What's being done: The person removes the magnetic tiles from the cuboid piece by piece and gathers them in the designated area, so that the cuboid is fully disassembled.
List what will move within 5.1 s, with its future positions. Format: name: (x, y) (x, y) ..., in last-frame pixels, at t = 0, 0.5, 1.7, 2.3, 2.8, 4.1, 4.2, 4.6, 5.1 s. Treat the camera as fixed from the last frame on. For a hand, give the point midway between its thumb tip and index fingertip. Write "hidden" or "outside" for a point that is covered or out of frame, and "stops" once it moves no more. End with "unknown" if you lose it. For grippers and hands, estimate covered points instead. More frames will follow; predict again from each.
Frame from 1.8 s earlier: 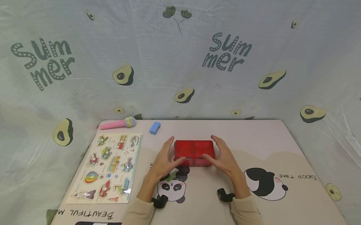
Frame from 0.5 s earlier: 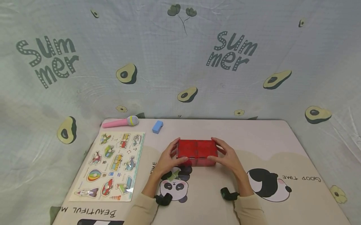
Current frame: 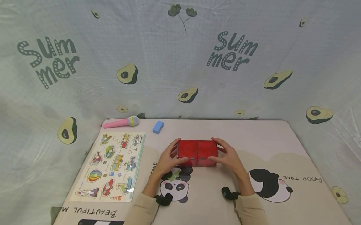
red square magnetic tile: (208, 149) (207, 149) (207, 146) (216, 134) (220, 128) (224, 129) stops
right hand: (208, 148) (208, 148) (209, 145) (219, 133) (222, 128) (228, 131) (228, 132) (228, 132) (230, 129)

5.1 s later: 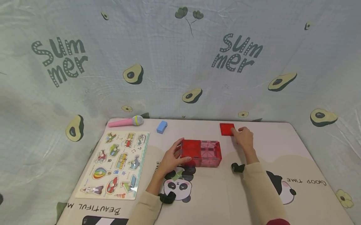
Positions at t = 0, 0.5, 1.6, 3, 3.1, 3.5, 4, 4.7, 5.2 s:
red square magnetic tile: (218, 151) (218, 151) (218, 152) (221, 152) (221, 152) (223, 153) (224, 154) (227, 150) (239, 136)
right hand: (233, 130) (230, 129) (217, 140) (223, 146) (223, 146) (224, 149) (225, 152) (230, 149) (241, 135)

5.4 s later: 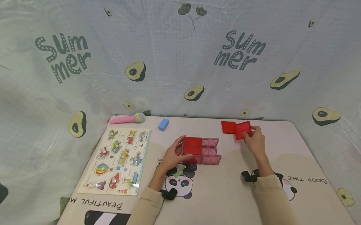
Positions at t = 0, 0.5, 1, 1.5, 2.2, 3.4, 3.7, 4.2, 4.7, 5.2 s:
right hand: (246, 130) (251, 127) (252, 127) (252, 129) (250, 130) (247, 124) (242, 126) (231, 133) (219, 144) (213, 157)

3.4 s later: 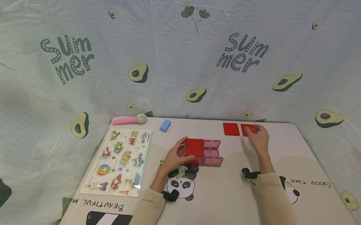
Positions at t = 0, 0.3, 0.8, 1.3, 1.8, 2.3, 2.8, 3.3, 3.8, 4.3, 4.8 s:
pink square magnetic tile: (213, 162) (213, 162) (213, 162) (213, 162) (213, 161) (213, 161) (213, 162) (214, 164) (217, 163) (229, 156) (241, 144)
right hand: (249, 126) (244, 128) (233, 135) (221, 146) (215, 159) (215, 162) (216, 164) (217, 166) (221, 165) (231, 156) (244, 145)

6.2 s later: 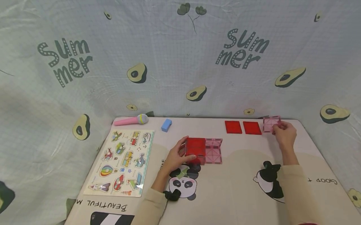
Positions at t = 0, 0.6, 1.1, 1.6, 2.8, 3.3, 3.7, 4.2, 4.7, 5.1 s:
right hand: (275, 123) (275, 126) (276, 129) (276, 129) (259, 122) (245, 126) (229, 132) (217, 140) stops

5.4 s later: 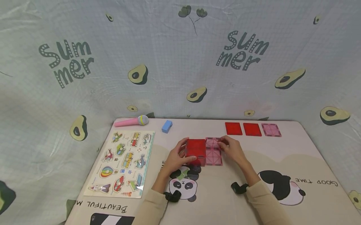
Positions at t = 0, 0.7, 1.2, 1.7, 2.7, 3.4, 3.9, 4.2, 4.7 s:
pink square magnetic tile: (214, 143) (217, 139) (227, 140) (235, 143) stops
right hand: (216, 142) (219, 140) (230, 138) (239, 138) (239, 145) (232, 142) (220, 149) (215, 154) (213, 157)

